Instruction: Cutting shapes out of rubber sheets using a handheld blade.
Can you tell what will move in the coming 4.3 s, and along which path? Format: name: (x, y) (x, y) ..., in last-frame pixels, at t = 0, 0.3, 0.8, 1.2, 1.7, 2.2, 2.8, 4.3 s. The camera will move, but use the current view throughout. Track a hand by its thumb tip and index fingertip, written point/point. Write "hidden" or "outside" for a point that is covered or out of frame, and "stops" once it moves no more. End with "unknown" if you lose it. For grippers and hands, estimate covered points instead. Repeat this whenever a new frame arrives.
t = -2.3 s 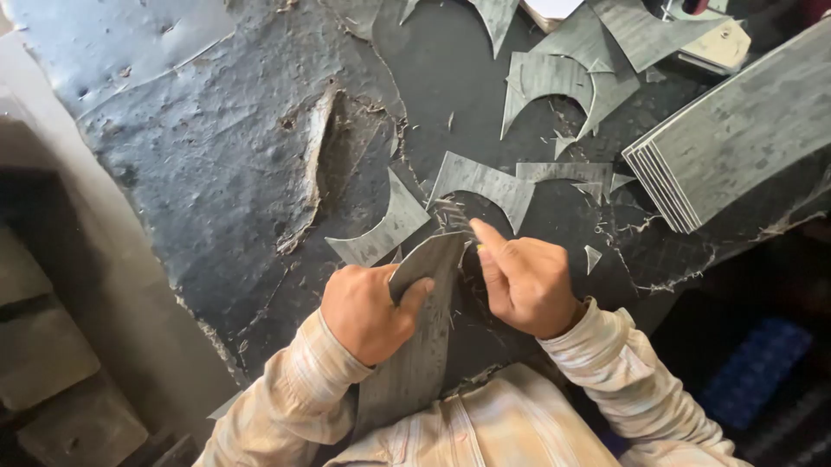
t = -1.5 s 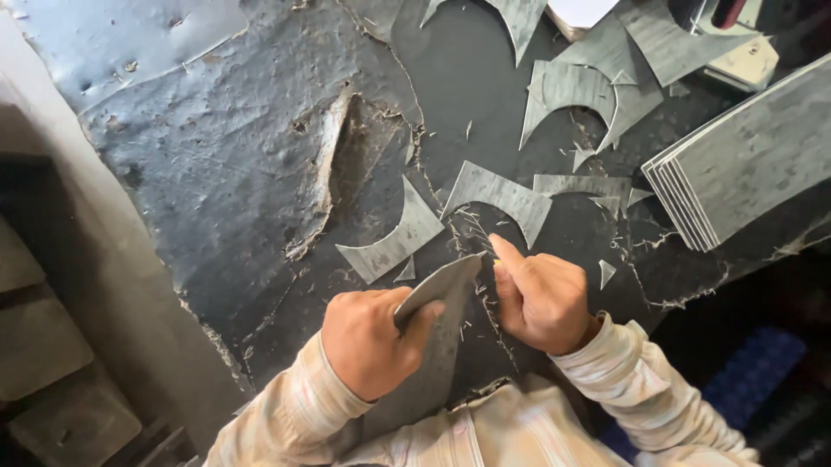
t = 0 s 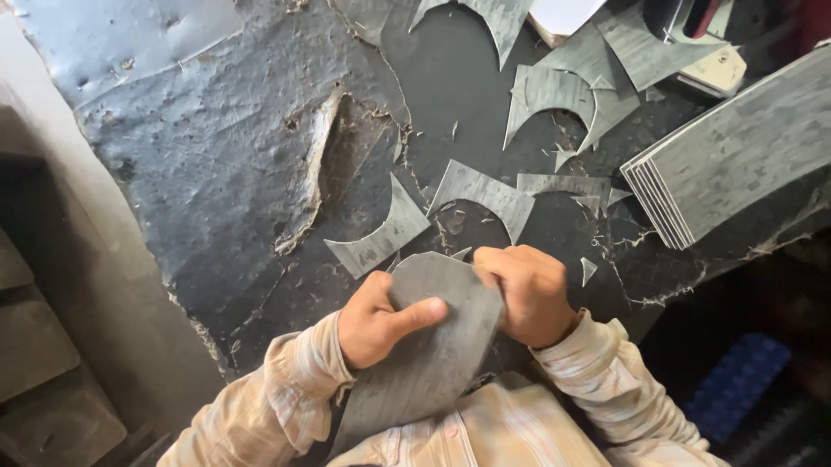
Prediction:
grey rubber strip with rounded end: (422, 353) (419, 353) (419, 349) (436, 363) (443, 363) (447, 361) (456, 374) (430, 359)
blade with yellow taped grip: hidden hidden (504, 284) (487, 266) (491, 275) (490, 273) (477, 271) (563, 203)
left hand: (441, 309)/(454, 314) (435, 312)/(443, 315) (433, 304)/(441, 309) (451, 321)/(460, 310) (461, 328)/(455, 336) (460, 327)/(452, 339) (470, 344)/(460, 352) (448, 315)/(458, 316)
right hand: (461, 284)/(492, 281) (485, 240)/(497, 234) (492, 270)/(505, 275) (485, 280)/(493, 266) (464, 272)/(474, 259) (457, 281)/(464, 259) (450, 280)/(456, 255) (540, 230)/(556, 215)

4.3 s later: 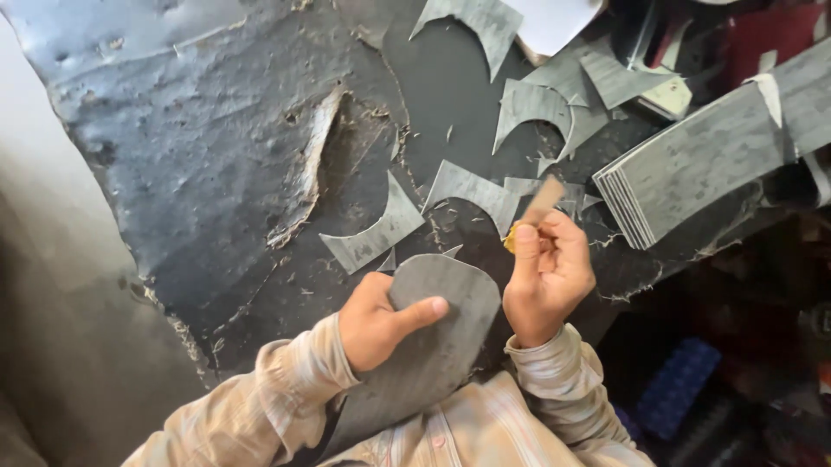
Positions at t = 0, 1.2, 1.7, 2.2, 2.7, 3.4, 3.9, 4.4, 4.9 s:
grey rubber strip with rounded end: (418, 357) (419, 337) (405, 314) (566, 141) outside stops
blade with yellow taped grip: (534, 213) (479, 218) (497, 167) (480, 127) stops
long grey rectangular rubber strip: (740, 143) (740, 143) (740, 143) (740, 143) (740, 143) outside outside (500, 180) (395, 248)
left hand: (442, 307)/(449, 310) (440, 280)/(441, 280) (436, 251)/(444, 249) (395, 317)/(407, 244) (398, 300)/(389, 265) (438, 296)/(431, 279) (472, 332)/(463, 305) outside (371, 349)/(318, 322)
right hand: (523, 228)/(536, 215) (500, 256)/(505, 245) (551, 228)/(551, 218) (687, 176)/(675, 188) outside outside unknown

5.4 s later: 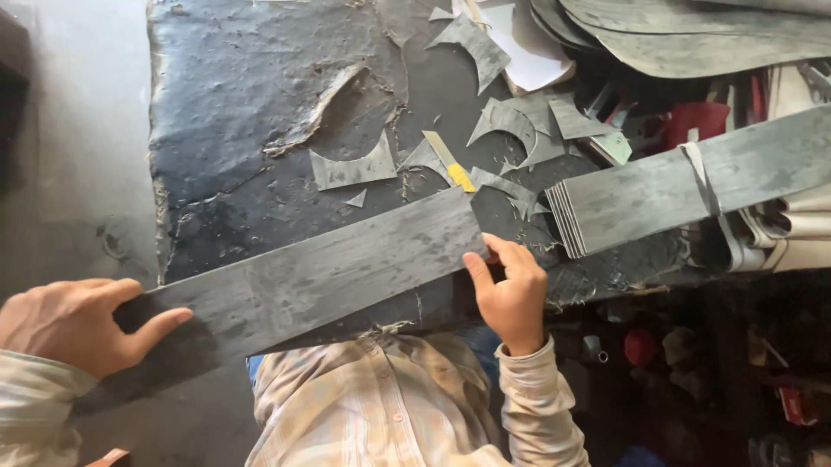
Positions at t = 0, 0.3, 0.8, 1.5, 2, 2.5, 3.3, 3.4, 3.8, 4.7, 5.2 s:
blade with yellow taped grip: (449, 162) (449, 162) (449, 162) (487, 138) (501, 136) (448, 213) (548, 229) (518, 209) (496, 194) stops
long grey rectangular rubber strip: (286, 288) (296, 267) (261, 264) (259, 253) (253, 256) (260, 256) (256, 254) stops
grey rubber offcut with arched notch: (430, 157) (430, 157) (430, 157) (469, 130) (485, 143) (435, 212) (442, 202) (442, 202) (430, 210) (422, 210) (422, 206)
left hand: (186, 313)/(136, 294) (290, 283)/(267, 233) (417, 273)/(415, 206) (407, 268)/(417, 200) (406, 273)/(412, 204) (420, 275)/(390, 168) (418, 263)/(395, 177) (416, 263)/(395, 177) (411, 263)/(396, 185) stops
right hand: (471, 251)/(489, 234) (446, 256)/(462, 240) (456, 245)/(466, 233) (479, 162)/(496, 151) (506, 153)/(510, 149) (462, 227)/(468, 221) (557, 204)/(555, 201) (531, 193)/(539, 187) (435, 230)/(447, 210) (436, 227)/(438, 209) (436, 223)/(437, 202)

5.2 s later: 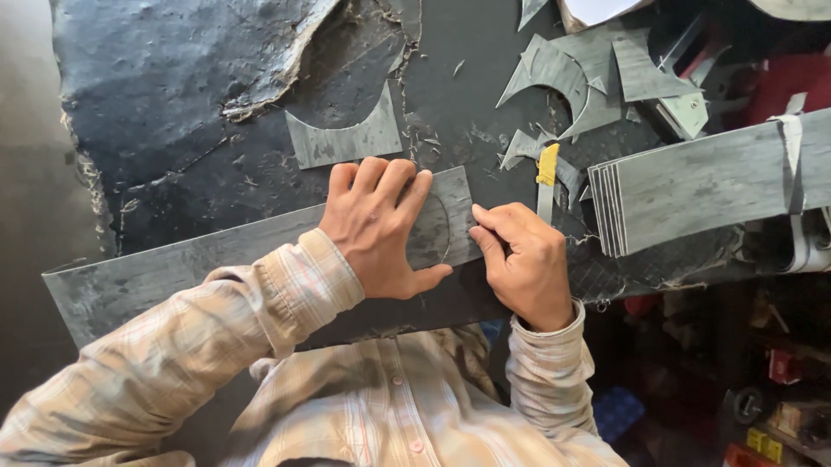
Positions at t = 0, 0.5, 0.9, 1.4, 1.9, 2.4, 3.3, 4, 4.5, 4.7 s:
blade with yellow taped grip: (547, 179) (547, 179) (547, 179) (578, 179) (599, 189) (480, 206) (462, 217) (451, 216) (448, 222) (454, 225)
long grey rectangular rubber strip: (247, 246) (327, 273) (340, 274) (351, 272) (359, 269) (331, 280) (333, 289) (330, 295) stops
grey rubber offcut with arched notch: (457, 210) (460, 209) (474, 221) (492, 231) (495, 229) (479, 228) (473, 206) (468, 209) (468, 215) (470, 215)
left hand: (438, 272)/(424, 175) (435, 215)/(426, 170) (438, 190)/(473, 186) (461, 195)/(494, 191) (456, 198)/(486, 194) (451, 200)/(485, 194) (450, 203)/(481, 196) (439, 209)/(477, 204) (439, 209)/(475, 211) (440, 214)/(478, 213)
right hand: (473, 227)/(477, 200) (471, 248)/(470, 199) (481, 252)/(481, 207) (570, 200)/(594, 176) (590, 195)/(608, 184) (484, 217)/(489, 206) (484, 234)/(462, 207) (479, 229)/(451, 208) (482, 235)/(453, 215) (489, 236)/(460, 217)

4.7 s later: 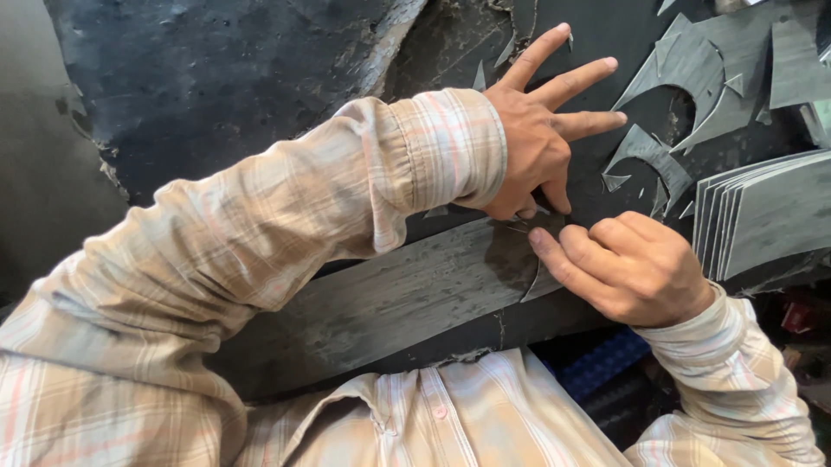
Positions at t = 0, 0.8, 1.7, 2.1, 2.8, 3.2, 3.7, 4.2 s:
blade with yellow taped grip: (523, 231) (560, 243) (578, 271) (581, 288) (582, 310) (581, 316) (585, 303) (576, 294)
long grey rectangular rubber strip: (383, 305) (395, 303) (416, 303) (434, 307) (457, 305) (464, 305) (455, 305) (441, 305)
grey rubber offcut with arched notch: (548, 226) (550, 236) (554, 248) (559, 264) stops
left hand: (506, 215)/(553, 216) (520, 215)/(561, 213) (523, 211)/(569, 211) (532, 223)/(572, 220) (532, 236)/(577, 223) (532, 231)/(577, 221) (533, 230)/(577, 222) (524, 233)/(568, 225)
right hand: (569, 254)/(539, 232) (591, 274)/(572, 245) (598, 309)/(587, 269) (590, 326)/(590, 290) (571, 348)/(580, 313) (565, 356)/(579, 321) (581, 333)/(588, 307) (580, 330)/(583, 296)

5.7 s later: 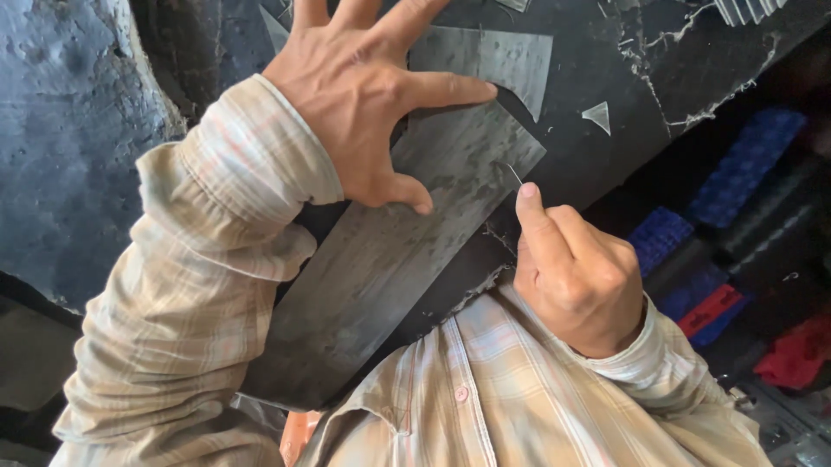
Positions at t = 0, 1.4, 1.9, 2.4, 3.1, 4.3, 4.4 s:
blade with yellow taped grip: (518, 178) (534, 198) (531, 209) (617, 196) (509, 98) (430, 139) (425, 135)
long grey rectangular rubber strip: (390, 253) (427, 222) hidden hidden (343, 278) (358, 297) (359, 297)
left hand: (413, 204)/(481, 88) (431, 183)/(500, 47) unknown
right hand: (539, 216)/(525, 183) (539, 239)/(545, 205) (529, 248)/(540, 217) (615, 213)/(639, 188) (526, 101)/(541, 96) (444, 134)/(436, 128) (439, 131)/(432, 128)

